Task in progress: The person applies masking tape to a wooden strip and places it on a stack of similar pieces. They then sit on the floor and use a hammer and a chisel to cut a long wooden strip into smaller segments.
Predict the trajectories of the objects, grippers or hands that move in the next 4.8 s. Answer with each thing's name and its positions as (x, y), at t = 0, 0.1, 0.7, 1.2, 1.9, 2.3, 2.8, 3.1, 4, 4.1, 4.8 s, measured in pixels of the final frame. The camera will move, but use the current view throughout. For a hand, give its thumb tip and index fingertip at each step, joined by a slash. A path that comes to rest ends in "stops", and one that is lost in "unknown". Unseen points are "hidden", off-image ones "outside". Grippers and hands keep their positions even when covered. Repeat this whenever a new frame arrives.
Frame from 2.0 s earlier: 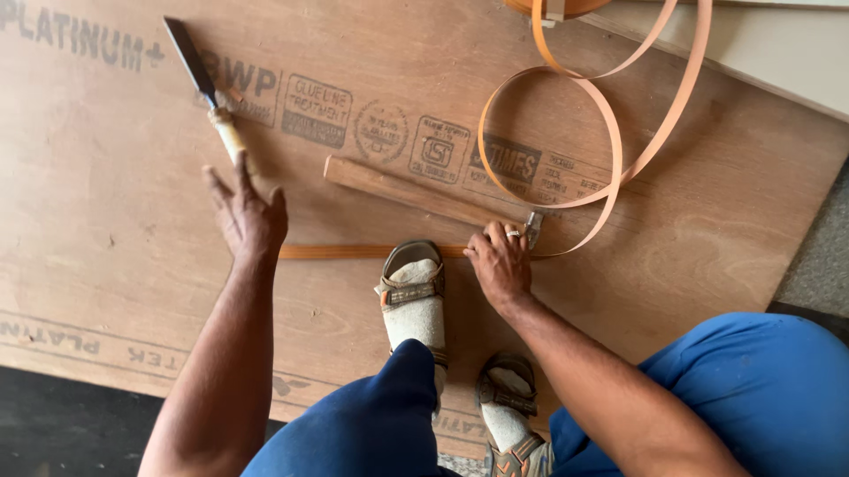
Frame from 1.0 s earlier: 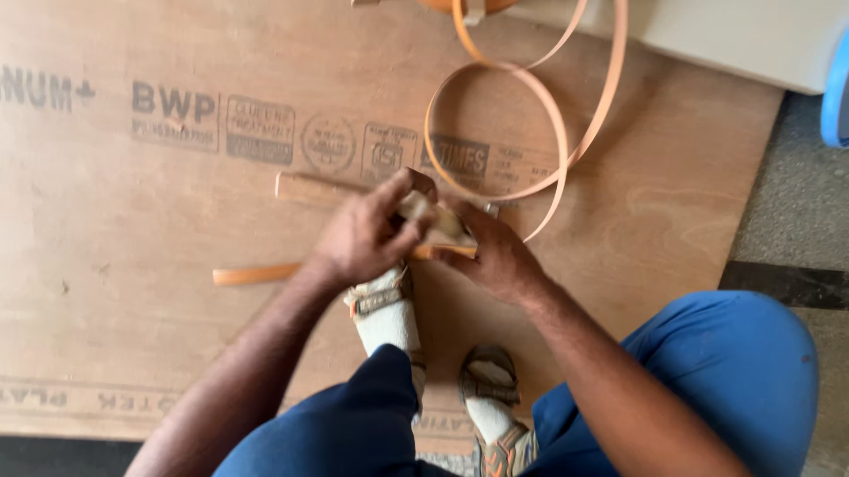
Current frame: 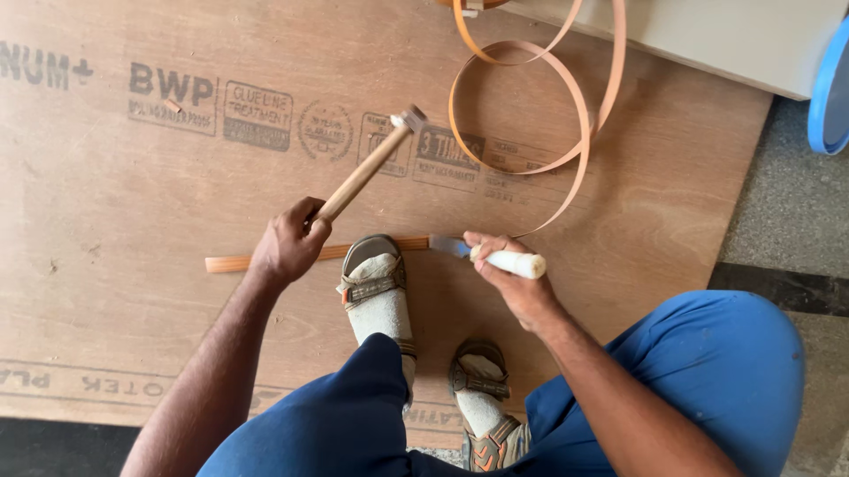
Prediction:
chisel with white handle: (488, 256) (489, 250) (503, 248) (494, 279) (459, 273) (460, 267) (460, 263) (458, 264) (466, 238) (468, 231) (441, 186)
hammer with wooden handle: (348, 191) (339, 196) (338, 210) (333, 220) (316, 230) (316, 231) (314, 233) (314, 233) (314, 233) (314, 233) (318, 226)
left hand: (328, 217)/(326, 209) (335, 223)/(326, 222) (342, 238)/(332, 239) (334, 245)/(321, 245) (326, 245)/(301, 224) (326, 248)/(300, 223) (415, 250)/(420, 239) (413, 252)/(420, 238) (407, 250)/(420, 229) (407, 250)/(420, 229) (340, 225)/(315, 189)
right hand: (477, 265)/(479, 259) (479, 263)/(481, 258) (493, 254)/(499, 243) (480, 286)/(487, 268) (464, 292)/(465, 280) (467, 284)/(470, 272) (460, 277)/(464, 266) (456, 279)/(460, 267) (463, 258)/(468, 246) (462, 252)/(468, 240) (425, 193)/(429, 183)

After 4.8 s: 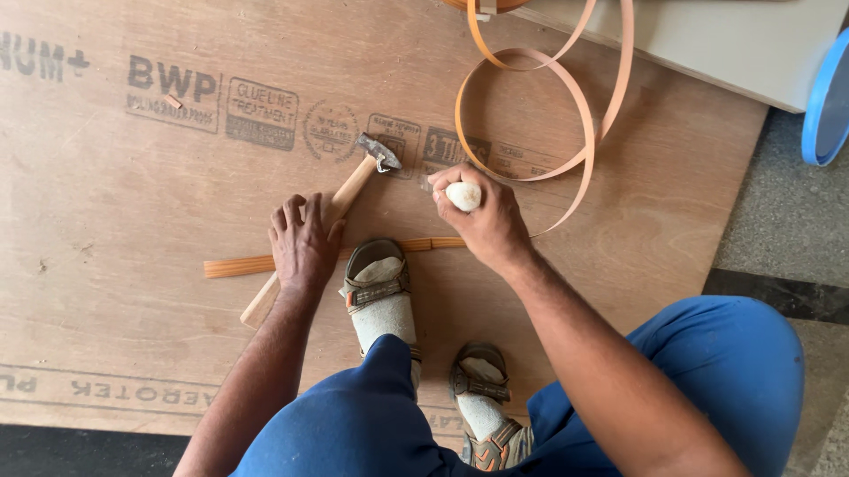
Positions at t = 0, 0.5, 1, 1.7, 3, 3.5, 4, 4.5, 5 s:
chisel with white handle: (454, 191) (464, 185) (475, 259) (471, 260) (466, 267) (467, 267) (466, 265) (449, 262) (456, 259)
hammer with wooden handle: (321, 228) (313, 231) (356, 238) (350, 239) (355, 267) (356, 272) (360, 300) (317, 317) (313, 299)
left hand: (343, 227)/(318, 190) (336, 228)/(325, 196) (364, 250)/(357, 223) (361, 250)/(352, 223) (368, 282)/(356, 252) (370, 288)/(356, 253) (374, 315)/(359, 283) (344, 329)/(328, 297) (336, 300)/(316, 276)
right hand: (436, 196)/(440, 187) (453, 191)/(457, 183) (471, 270)/(474, 261) (464, 275)/(465, 262) (462, 283)/(462, 271) (461, 283)/(461, 270) (451, 283)/(450, 263) (448, 275)/(438, 253) (446, 266)/(442, 244)

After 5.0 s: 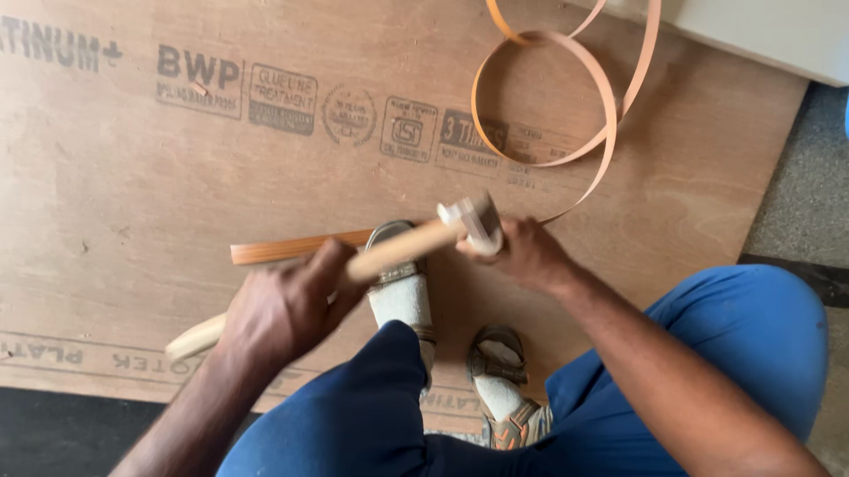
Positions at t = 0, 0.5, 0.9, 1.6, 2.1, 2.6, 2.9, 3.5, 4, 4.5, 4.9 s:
chisel with white handle: (478, 241) (508, 219) (506, 243) (525, 248) (544, 247) (554, 250) (559, 254) (611, 272) (511, 235) (474, 213) (471, 194)
hammer with wooden handle: (338, 277) (311, 191) stops
long curled orange edge banding: (610, 129) (610, 129) (606, 132) (604, 133) (609, 130) (606, 133) (599, 137) (599, 144) (583, 161) (545, 126) (549, 121)
short orange wood-grain strip: (332, 241) (332, 241) (351, 238) (349, 245) (350, 243) (357, 243) (358, 242) (344, 243) (334, 246) stops
short orange wood-grain strip: hidden hidden hidden hidden hidden hidden hidden (348, 250) (322, 250) stops
left hand: (360, 280)/(341, 257) (335, 192)/(322, 167) (351, 249)/(350, 234) (355, 244)/(350, 227) (440, 237)/(434, 212) (467, 228)/(465, 220) (463, 229)/(461, 219) (455, 224)/(451, 218) (441, 251)/(443, 238) (325, 238)/(318, 228) (324, 259)/(321, 243)
right hand: (467, 249)/(464, 227) (518, 232)/(514, 222) (485, 247)/(487, 224) (506, 243)/(511, 234) (510, 242)/(514, 233) (508, 251)/(514, 239) (502, 253)/(507, 239) (542, 264)/(552, 255) (473, 250)/(469, 235) (473, 207)/(478, 198) (468, 190)/(480, 169)

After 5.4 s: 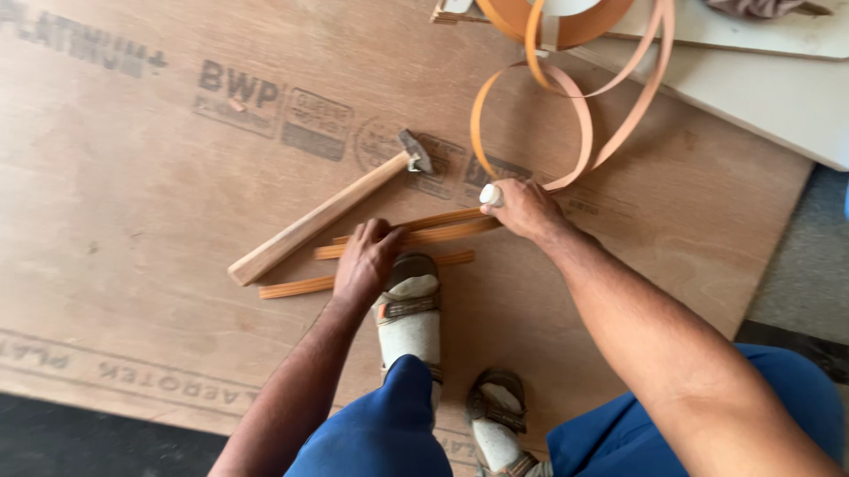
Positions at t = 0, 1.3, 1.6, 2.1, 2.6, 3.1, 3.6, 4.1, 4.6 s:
chisel with white handle: (511, 200) (518, 217) (516, 216) (575, 289) stops
long curled orange edge banding: (584, 164) (593, 156) (584, 147) (565, 161) (611, 133) (643, 172) (633, 175) (630, 183) (608, 192)
short orange wood-grain strip: (414, 237) (438, 237) (438, 224) (448, 248) (450, 225) (463, 228) (446, 231) (425, 239) (373, 273)
left hand: (402, 251)/(401, 232) (429, 240)/(427, 235) (429, 227)/(423, 224) (440, 248)/(435, 249) (418, 241)/(413, 244) (360, 245)/(362, 249) (342, 251)/(343, 241) (312, 255)/(318, 247) (269, 289)/(271, 278)
right hand: (479, 211)/(489, 198) (479, 228)/(479, 219) (485, 228)/(495, 204) (516, 228)/(515, 218) (547, 178)/(536, 171) (553, 212)/(554, 207) (528, 214)/(531, 214) (503, 226)/(507, 228) (463, 258)/(472, 268)

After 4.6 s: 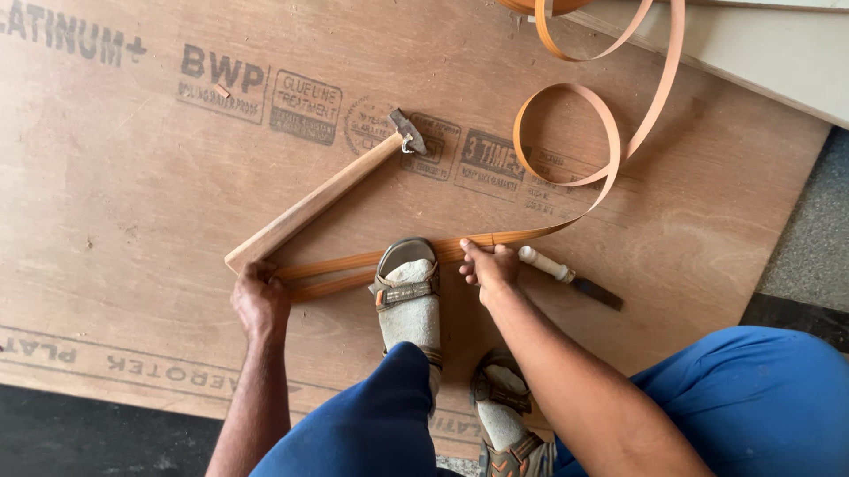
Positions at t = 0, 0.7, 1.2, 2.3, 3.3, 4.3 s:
short orange wood-grain strip: (371, 260) (371, 262) (362, 264) (393, 257) (377, 260) (378, 258)
left hand: (269, 280)/(271, 268) (271, 284)/(269, 275) (269, 283)/(269, 274) (395, 248)/(395, 234) (457, 246)/(465, 226) (461, 243)/(468, 226)
right hand: (463, 241)/(474, 251) (478, 236)/(499, 249) (487, 273)/(478, 238) (534, 269)/(555, 237) (498, 275)/(483, 229) (495, 278)/(483, 228)

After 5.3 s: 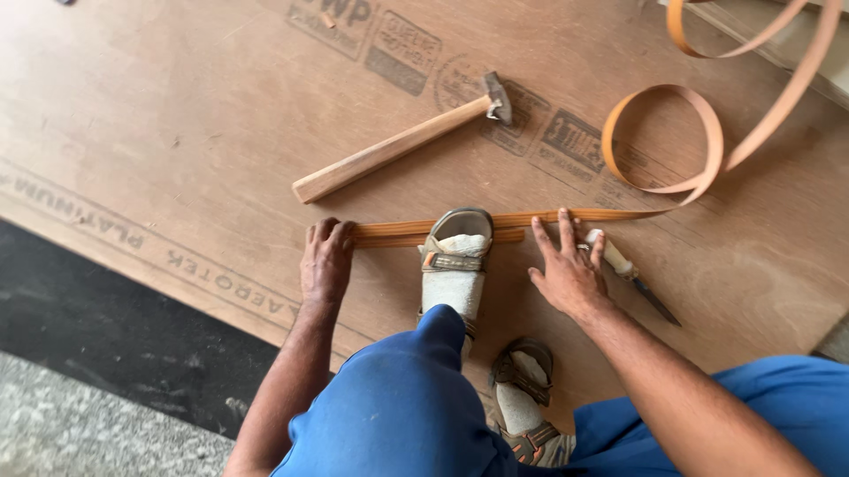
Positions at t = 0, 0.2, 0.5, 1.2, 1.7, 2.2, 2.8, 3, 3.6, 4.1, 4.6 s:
chisel with white handle: (630, 273) (630, 273) (630, 273) (630, 273) (634, 260) (638, 259) (641, 252) (634, 256) (619, 247) (615, 241) (597, 240)
left hand: (351, 241)/(350, 224) (351, 241)/(351, 227) (350, 242)/(348, 227) (358, 244)/(347, 218) (389, 172)/(384, 134) (439, 186)/(451, 159) (515, 251)/(532, 223) (513, 251)/(532, 222) (515, 251)/(534, 222) (516, 251)/(534, 222) (412, 164)/(414, 124)
right hand: (529, 274)/(536, 218) (530, 276)/(537, 220) (528, 275)/(535, 220) (566, 267)/(589, 226) (616, 266)/(622, 255) (639, 277)/(644, 267) (659, 260)/(664, 243) (627, 253)/(651, 251) (603, 253)/(623, 242) (594, 248)/(618, 234) (574, 232)/(588, 227)

